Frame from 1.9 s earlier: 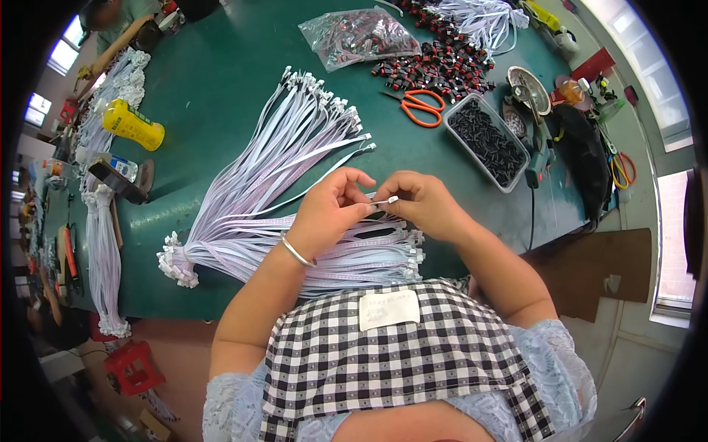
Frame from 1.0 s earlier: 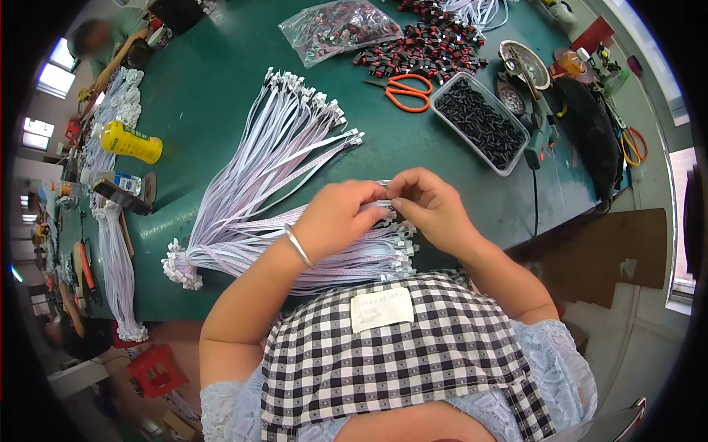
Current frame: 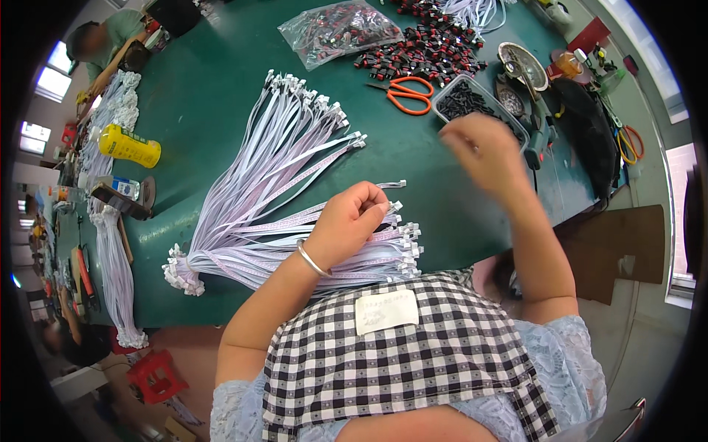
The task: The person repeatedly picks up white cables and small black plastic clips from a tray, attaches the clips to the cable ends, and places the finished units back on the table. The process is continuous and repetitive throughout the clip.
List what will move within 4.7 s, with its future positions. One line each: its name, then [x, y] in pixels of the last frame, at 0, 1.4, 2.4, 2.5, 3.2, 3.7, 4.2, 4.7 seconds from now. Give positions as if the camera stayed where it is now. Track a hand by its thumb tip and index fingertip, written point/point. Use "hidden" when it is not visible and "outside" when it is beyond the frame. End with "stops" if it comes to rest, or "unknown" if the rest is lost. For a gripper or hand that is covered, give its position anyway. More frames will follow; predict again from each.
small black plastic clip: hidden hidden hidden hidden [411, 182] [391, 193] stops
left hand: [386, 209]/[385, 208] [379, 208]/[376, 207] [377, 201]/[381, 198] stops
right hand: [448, 143]/[449, 133] [467, 118]/[457, 103] [467, 138]/[455, 128] [451, 170]/[444, 162] [413, 191]/[414, 181] [396, 195]/[393, 188] stops

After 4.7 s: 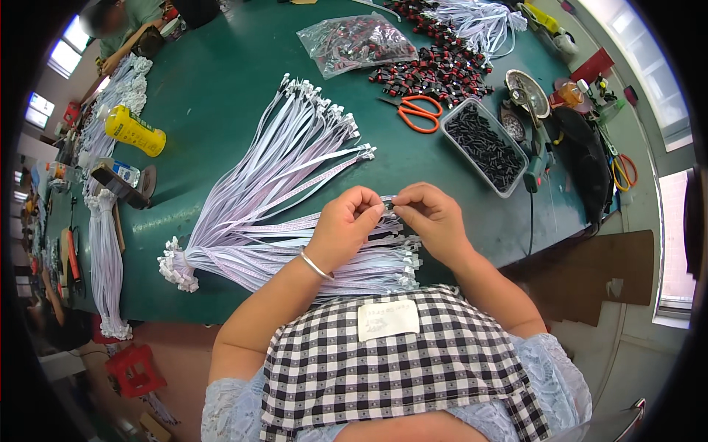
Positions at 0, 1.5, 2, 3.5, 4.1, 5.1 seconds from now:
left hand: [380, 208]/[380, 209] [399, 182]/[401, 166] [385, 153]/[380, 149] [373, 191]/[370, 183] [402, 181]/[400, 174] [403, 183]/[394, 178]
right hand: [397, 210]/[395, 202] [413, 177]/[405, 166] [394, 143]/[395, 138] [478, 135]/[479, 124] [491, 134]/[499, 130] [417, 179]/[420, 175]

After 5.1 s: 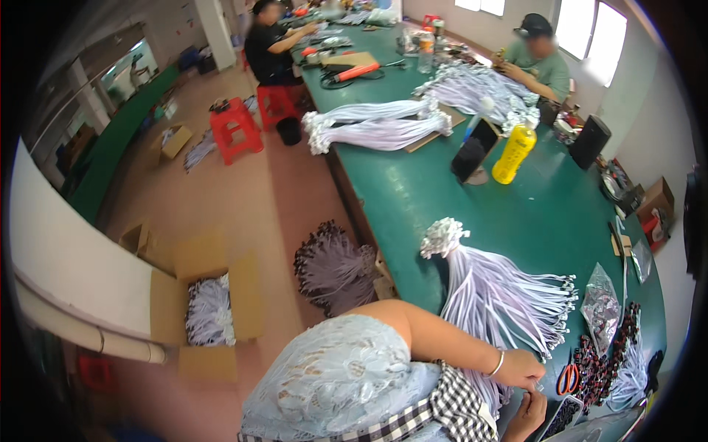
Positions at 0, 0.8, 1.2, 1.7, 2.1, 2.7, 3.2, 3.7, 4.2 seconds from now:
small black plastic clip: hidden hidden hidden [528, 401] [530, 393] [541, 394] [536, 393] hidden hidden
left hand: [529, 390]/[528, 383] [526, 387]/[527, 384] [522, 383]/[526, 382] [507, 383]/[510, 383] [511, 392]/[510, 391] [527, 395]/[527, 389] [523, 397]/[524, 392] [528, 397]/[527, 392] [532, 377]/[532, 378]
right hand: [525, 397]/[527, 398] [524, 395]/[526, 395] [526, 407]/[530, 406] [526, 405]/[531, 403] [529, 398]/[536, 396] [540, 401]/[547, 398] [539, 401]/[544, 396] [554, 390]/[557, 386] [540, 401]/[544, 400]

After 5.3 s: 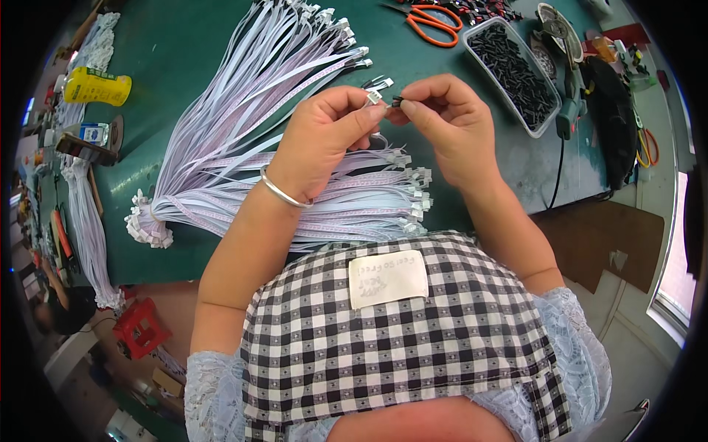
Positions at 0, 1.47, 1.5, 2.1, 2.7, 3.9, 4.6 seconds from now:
white flat cable: [263, 161] [260, 143] [260, 145] [260, 145] [261, 149] [261, 152] [336, 113]
small black plastic clip: [397, 102] [395, 108] [395, 108] [390, 110] [394, 111] [382, 117] [389, 82]
left hand: [378, 110]/[382, 107] [370, 120]/[375, 112] [371, 121]/[376, 114] [374, 121]/[379, 114] [382, 125]/[384, 117] [373, 133]/[379, 104] [329, 110]/[327, 87]
right hand: [407, 104]/[404, 94] [405, 105]/[397, 101] [405, 106]/[398, 102] [397, 109]/[393, 104] [403, 108]/[397, 104] [396, 117]/[394, 110] [386, 90]/[389, 84]

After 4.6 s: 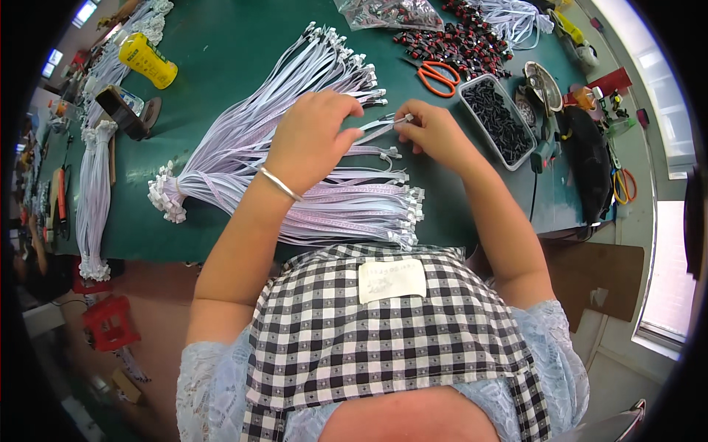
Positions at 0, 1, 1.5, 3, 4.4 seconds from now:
white flat cable: hidden [346, 144] [351, 137] [287, 160] hidden
left hand: [352, 133]/[353, 114] [336, 148]/[337, 138] [336, 149]/[340, 142] [377, 178]/[389, 167] [400, 140]/[393, 142]
right hand: [395, 127]/[398, 123] [375, 105]/[372, 101] [392, 126]/[389, 121] [386, 126]/[382, 119] [397, 101]/[398, 121]

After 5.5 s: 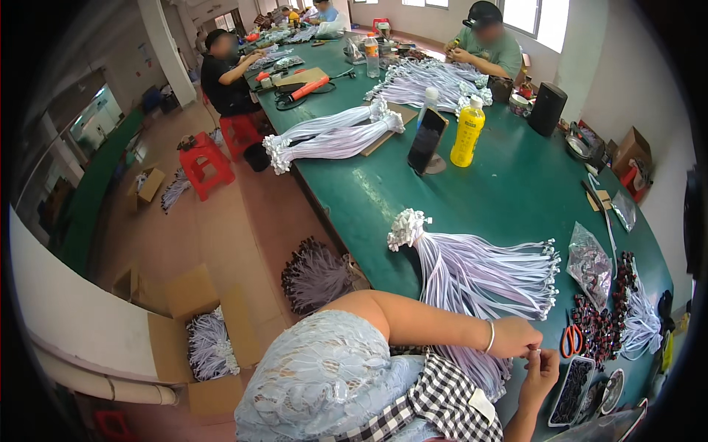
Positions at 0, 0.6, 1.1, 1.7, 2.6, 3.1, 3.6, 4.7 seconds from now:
left hand: [528, 356]/[527, 349] [518, 366]/[515, 363] [514, 367]/[515, 361] [513, 367]/[513, 363] [505, 360]/[507, 361] [505, 359]/[503, 361] [506, 358]/[504, 360] [505, 357]/[505, 356]
right hand: [535, 352]/[534, 356] [571, 391]/[573, 387] [562, 410]/[568, 404] [566, 404]/[571, 405] [524, 401]/[528, 397] [517, 369]/[520, 363] [515, 364]/[516, 360] [515, 363]/[518, 359]

